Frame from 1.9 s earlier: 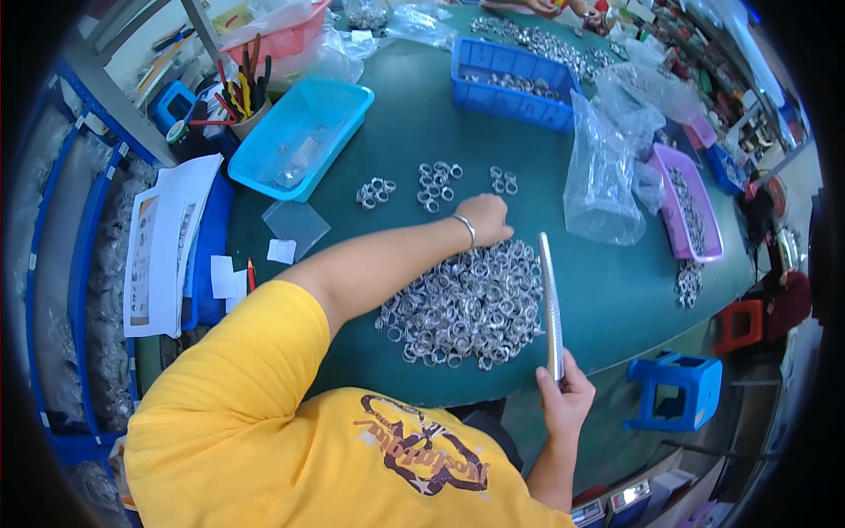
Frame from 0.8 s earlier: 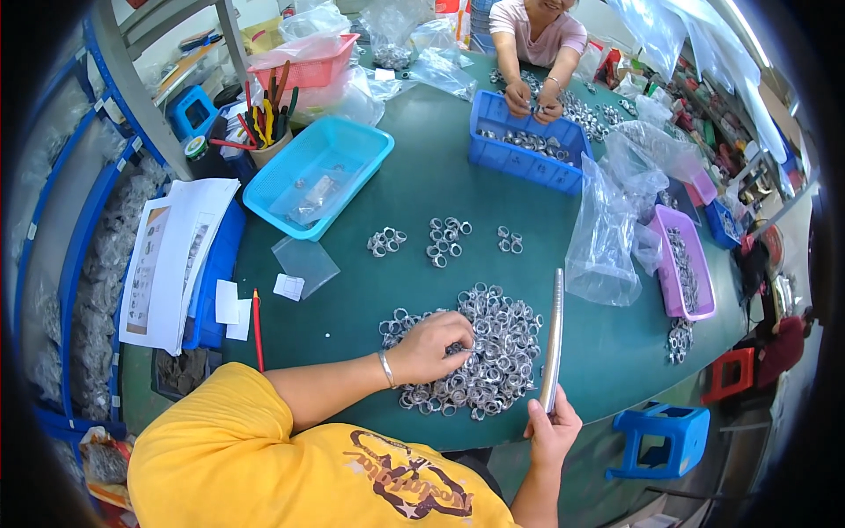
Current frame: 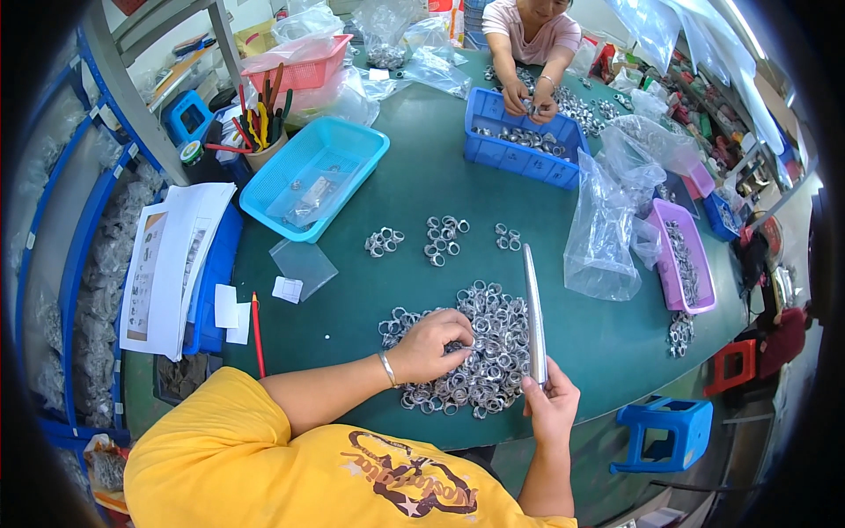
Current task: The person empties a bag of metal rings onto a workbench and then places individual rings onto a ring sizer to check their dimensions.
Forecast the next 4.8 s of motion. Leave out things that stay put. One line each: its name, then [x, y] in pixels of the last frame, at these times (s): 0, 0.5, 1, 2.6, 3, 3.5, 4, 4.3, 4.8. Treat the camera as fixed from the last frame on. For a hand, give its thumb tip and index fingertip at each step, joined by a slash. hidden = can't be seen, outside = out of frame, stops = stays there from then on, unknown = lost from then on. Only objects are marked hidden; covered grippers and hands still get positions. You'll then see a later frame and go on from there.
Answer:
tapered metal ring sizer: [535, 317] [514, 305] [543, 146] [481, 369] [444, 385] [434, 380] [437, 376] [433, 376] [482, 371]
silver metal ring: hidden hidden hidden [421, 312] [399, 317] [426, 371] [427, 366] [426, 369] [419, 267]
right hand: [522, 380]/[538, 354] [506, 371]/[521, 344] [541, 183]/[554, 165] [489, 433]/[505, 400] [472, 438]/[479, 407] [465, 437]/[472, 405] [471, 430]/[477, 397] [471, 431]/[477, 401] [496, 435]/[511, 399]

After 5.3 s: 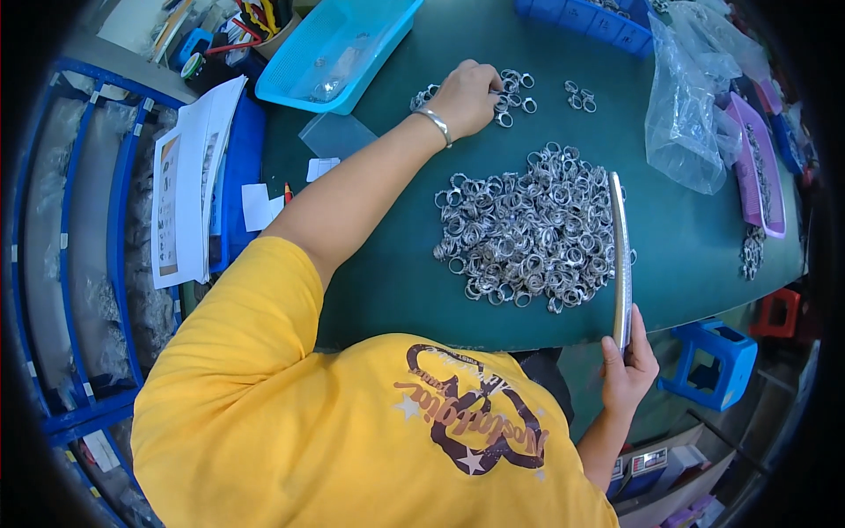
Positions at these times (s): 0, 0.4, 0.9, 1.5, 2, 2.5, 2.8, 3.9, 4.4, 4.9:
tapered metal ring sizer: [622, 261] [589, 257] [519, 259] [572, 259] [600, 263] [578, 258] [559, 264] [575, 265] [573, 263] [524, 261]
silver metal ring: hidden [509, 164] [511, 243] [491, 107] hidden hidden hidden hidden hidden hidden
silver metal ring: hidden hidden hidden hidden hidden [503, 187] [511, 171] [413, 100] [422, 133] [422, 133]
silver metal ring: hidden hidden hidden hidden hidden hidden hidden hidden [496, 174] [507, 228]
left hand: [496, 105]/[494, 91] [507, 154]/[509, 161] [504, 258]/[517, 231] [500, 118]/[497, 98] [493, 103]/[494, 92] [498, 188]/[505, 181] [497, 171]/[504, 169] [422, 105]/[416, 90] [495, 177]/[497, 166] [501, 243]/[513, 215]
right hand: [603, 342]/[631, 309] [581, 341]/[608, 303] [546, 335]/[561, 295] [575, 338]/[599, 299] [589, 339]/[618, 305] [578, 336]/[604, 298] [569, 341]/[591, 303] [579, 341]/[602, 303] [578, 342]/[601, 303] [553, 336]/[566, 296]

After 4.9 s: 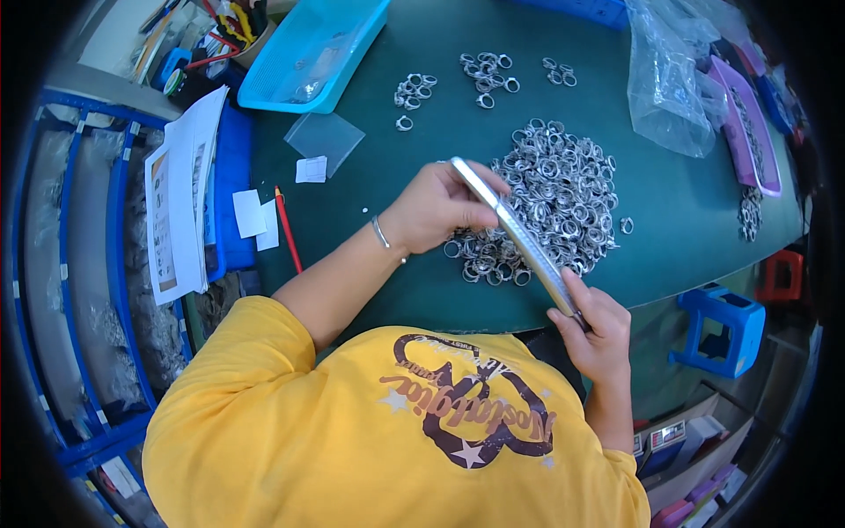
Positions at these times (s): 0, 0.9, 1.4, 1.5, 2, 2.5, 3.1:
tapered metal ring sizer: [520, 238] [597, 237] [582, 232] [578, 233] [550, 242] [519, 247] [601, 221]
silver metal ring: hidden hidden [468, 176] [464, 180] [483, 164] [514, 239] [481, 81]
left hand: [494, 220]/[504, 192] [468, 96]/[470, 80] [466, 179]/[463, 171] [460, 175]/[462, 172] [469, 165]/[485, 154] [507, 263]/[520, 228] [486, 90]/[484, 75]
right hand: [557, 312]/[567, 269] [596, 317]/[620, 278] [589, 311]/[610, 271] [586, 313]/[607, 271] [569, 319]/[586, 276] [558, 319]/[569, 278] [599, 300]/[624, 261]

